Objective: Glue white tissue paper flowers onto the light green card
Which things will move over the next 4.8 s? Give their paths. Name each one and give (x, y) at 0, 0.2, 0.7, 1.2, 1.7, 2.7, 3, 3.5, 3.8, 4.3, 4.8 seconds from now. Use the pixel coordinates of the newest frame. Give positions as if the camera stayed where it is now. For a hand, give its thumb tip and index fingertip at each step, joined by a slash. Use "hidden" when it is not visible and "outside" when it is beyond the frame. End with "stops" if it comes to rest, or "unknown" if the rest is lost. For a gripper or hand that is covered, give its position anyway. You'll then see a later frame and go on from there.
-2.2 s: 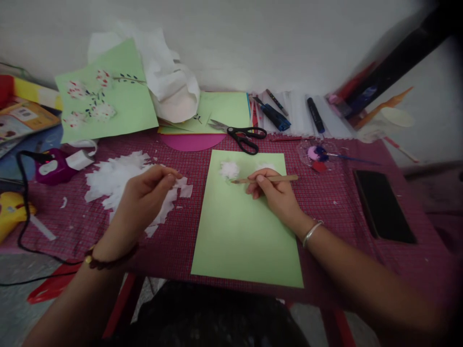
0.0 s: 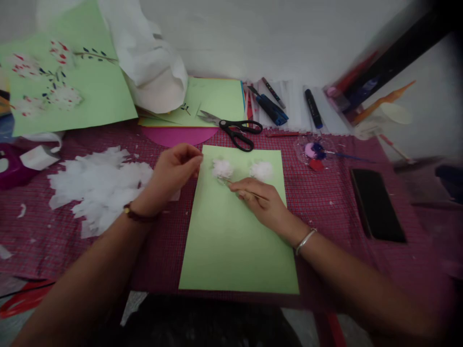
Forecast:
wooden stick tool: (250, 192) (256, 185) (264, 180) (268, 176) (267, 175) (267, 177) (272, 178) (262, 180) (262, 182) (271, 178) (260, 183)
small white tissue square: (167, 184) (167, 184) (168, 183) (159, 167) (214, 176) (229, 177) (230, 175) (226, 176) hidden hidden hidden
small white tissue square: (175, 195) (175, 195) (175, 195) (175, 195) (175, 195) (175, 195) (175, 195) (175, 195) (174, 195) (174, 195) (202, 170)
left hand: (202, 158)/(199, 160) (168, 152)/(165, 155) (164, 183)/(168, 176) (163, 173)/(153, 171) (218, 182)/(210, 180) (221, 180)/(221, 183) (220, 178)/(219, 183) (221, 170)/(215, 171) (212, 171)/(208, 174) (174, 194)/(173, 188) (203, 173)/(193, 173)
right hand: (240, 192)/(229, 190) (247, 183)/(238, 184) (254, 174)/(247, 181) (259, 169)/(251, 176) (256, 169)/(249, 177) (257, 171)/(251, 179) (261, 170)/(254, 179) (251, 175)/(244, 185) (252, 176)/(243, 182) (259, 170)/(255, 181) (248, 179)/(242, 188)

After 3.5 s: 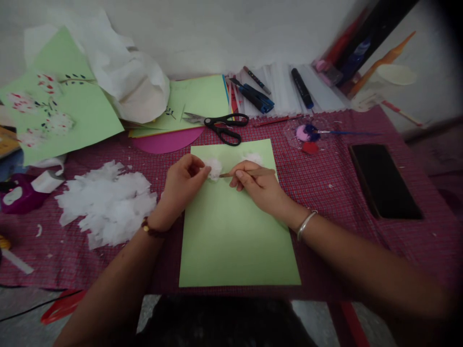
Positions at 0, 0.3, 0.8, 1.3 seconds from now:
small white tissue square: (166, 199) (166, 199) (167, 200) (184, 172)
left hand: (208, 169)/(204, 171) (200, 171)/(197, 174) (167, 198)/(166, 193) (187, 175)/(178, 176)
right hand: (236, 170)/(231, 181) (236, 171)/(231, 178) (242, 164)/(241, 175) (233, 174)/(230, 184)

